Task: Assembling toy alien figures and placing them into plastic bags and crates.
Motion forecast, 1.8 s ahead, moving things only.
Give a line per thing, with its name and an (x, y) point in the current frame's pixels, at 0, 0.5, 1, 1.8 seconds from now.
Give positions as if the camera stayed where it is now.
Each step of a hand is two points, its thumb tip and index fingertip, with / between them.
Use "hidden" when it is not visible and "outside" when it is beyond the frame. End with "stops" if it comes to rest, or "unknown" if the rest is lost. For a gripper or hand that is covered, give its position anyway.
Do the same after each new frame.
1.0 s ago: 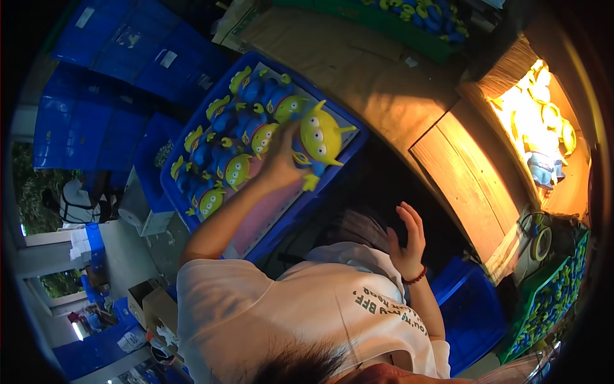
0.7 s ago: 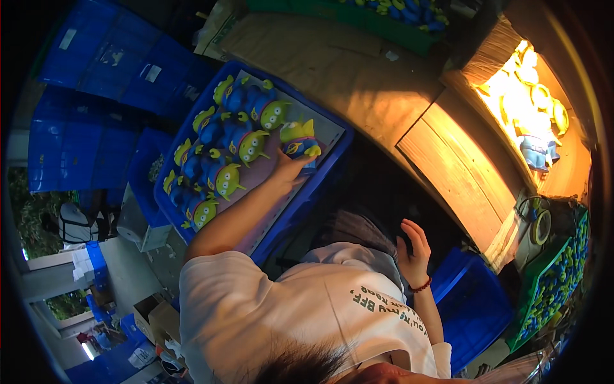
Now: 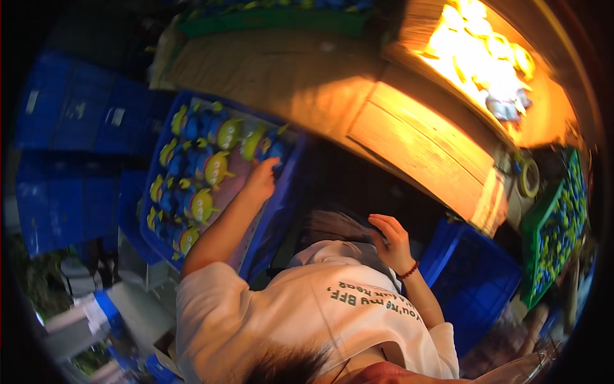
left hand: (276, 156)/(272, 157) (384, 165)/(396, 138) (444, 167)/(455, 152) (442, 152)/(451, 138)
right hand: (373, 234)/(371, 223) (403, 249)/(408, 241) (400, 295)/(400, 295) (383, 312)/(377, 319)

